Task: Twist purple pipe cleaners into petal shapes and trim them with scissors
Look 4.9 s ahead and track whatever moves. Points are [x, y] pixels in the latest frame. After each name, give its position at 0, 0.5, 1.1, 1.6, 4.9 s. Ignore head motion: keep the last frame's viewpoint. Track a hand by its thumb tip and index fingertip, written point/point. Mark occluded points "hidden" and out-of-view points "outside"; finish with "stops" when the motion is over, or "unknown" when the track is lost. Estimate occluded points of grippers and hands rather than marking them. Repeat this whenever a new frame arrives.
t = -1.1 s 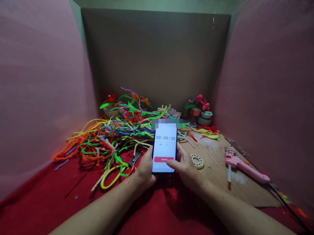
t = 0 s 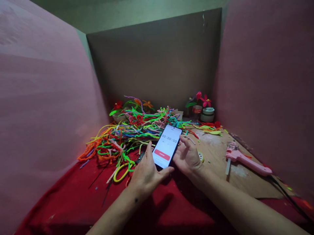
smartphone: [166, 147] [157, 154] [59, 195] hidden [77, 179]
left hand: [169, 166]/[151, 141] [157, 173]/[142, 152] [64, 213]/[38, 208] unknown
right hand: [180, 136]/[172, 132] [170, 147]/[164, 144] [169, 150]/[160, 149] [170, 150]/[160, 149] unknown

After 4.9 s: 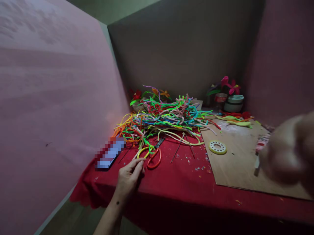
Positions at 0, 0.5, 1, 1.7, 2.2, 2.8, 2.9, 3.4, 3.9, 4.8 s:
left hand: [142, 164]/[144, 162] [144, 162]/[142, 157] [143, 161]/[139, 154] [147, 152]/[150, 145] [148, 152]/[151, 145] [148, 151]/[151, 145] [148, 151]/[151, 145] [150, 141]/[149, 135] [157, 127]/[156, 131] [149, 129]/[154, 124]

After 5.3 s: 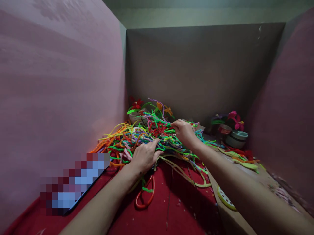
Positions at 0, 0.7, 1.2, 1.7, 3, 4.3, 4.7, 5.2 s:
purple pipe cleaner: hidden hidden hidden hidden [162, 135] [160, 165] [189, 160] [202, 150]
purple pipe cleaner: hidden hidden hidden hidden hidden [143, 173] [161, 208] [204, 199]
left hand: [161, 152]/[159, 140] [157, 152]/[160, 149] [158, 155]/[159, 154] [163, 155]/[161, 152] [162, 149]/[163, 144] [152, 144]/[157, 138] [168, 169]/[173, 162] [200, 191]/[203, 195]
right hand: [174, 127]/[170, 127] [170, 141]/[170, 137] [180, 131]/[177, 129] unknown

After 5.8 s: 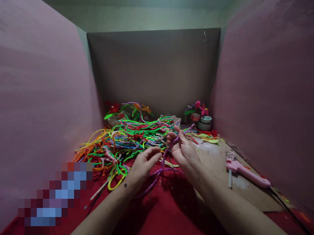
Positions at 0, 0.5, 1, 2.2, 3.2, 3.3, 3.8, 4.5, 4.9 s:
purple pipe cleaner: [171, 144] [180, 138] [179, 145] [162, 144] [156, 153] [156, 153] [154, 156] [153, 159] [153, 159]
purple pipe cleaner: [151, 183] [155, 191] [155, 191] [129, 189] hidden hidden hidden hidden hidden
left hand: [163, 156]/[164, 153] [178, 165]/[182, 163] [165, 155]/[167, 164] [156, 175]/[160, 172] [162, 149]/[162, 153] [160, 148]/[161, 154] [156, 146]/[156, 153] [157, 149]/[154, 158] [154, 149]/[151, 157]
right hand: [180, 129]/[177, 128] [190, 124]/[187, 121] [194, 124]/[190, 121] [163, 150]/[160, 155] [163, 161]/[161, 156] [162, 160]/[160, 155] [159, 159]/[157, 161] [158, 164]/[159, 166] [158, 163]/[156, 164]

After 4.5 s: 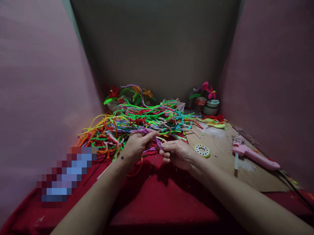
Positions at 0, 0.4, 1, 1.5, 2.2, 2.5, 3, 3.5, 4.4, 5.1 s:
purple pipe cleaner: [156, 142] [155, 142] [155, 139] [157, 143] [159, 141] [162, 144] [159, 145] [161, 141] [155, 145] [158, 147]
left hand: [159, 132]/[156, 141] [156, 132]/[153, 140] [162, 138]/[158, 143] [162, 138]/[158, 144] [158, 144]/[163, 142] [159, 147]/[159, 150] [160, 144]/[158, 145] [162, 146]/[158, 152] [154, 140]/[150, 147] [160, 147]/[156, 153]
right hand: [160, 147]/[162, 149] [161, 146]/[159, 147] [159, 147]/[160, 152] [158, 146]/[156, 151] [162, 144]/[164, 150] [162, 148]/[166, 156] [164, 148]/[163, 155] [162, 154]/[162, 160] [160, 147]/[161, 151] [158, 147]/[158, 153]

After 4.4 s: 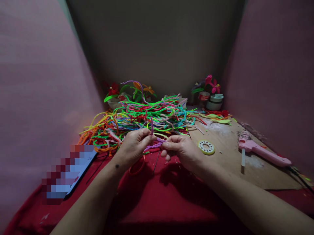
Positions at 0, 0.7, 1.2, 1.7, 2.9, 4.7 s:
purple pipe cleaner: [156, 142] [160, 144] [162, 144] [159, 146] [162, 146] [172, 137]
left hand: [155, 137]/[152, 144] [163, 144]/[159, 151] [163, 141]/[161, 146] [159, 137]/[155, 145] [163, 139]/[162, 144] [172, 155]/[170, 159]
right hand: [162, 145]/[164, 149] [161, 144]/[160, 150] [161, 149]/[162, 155] [163, 148]/[161, 149] [159, 151]/[162, 159] [168, 137]/[169, 137]

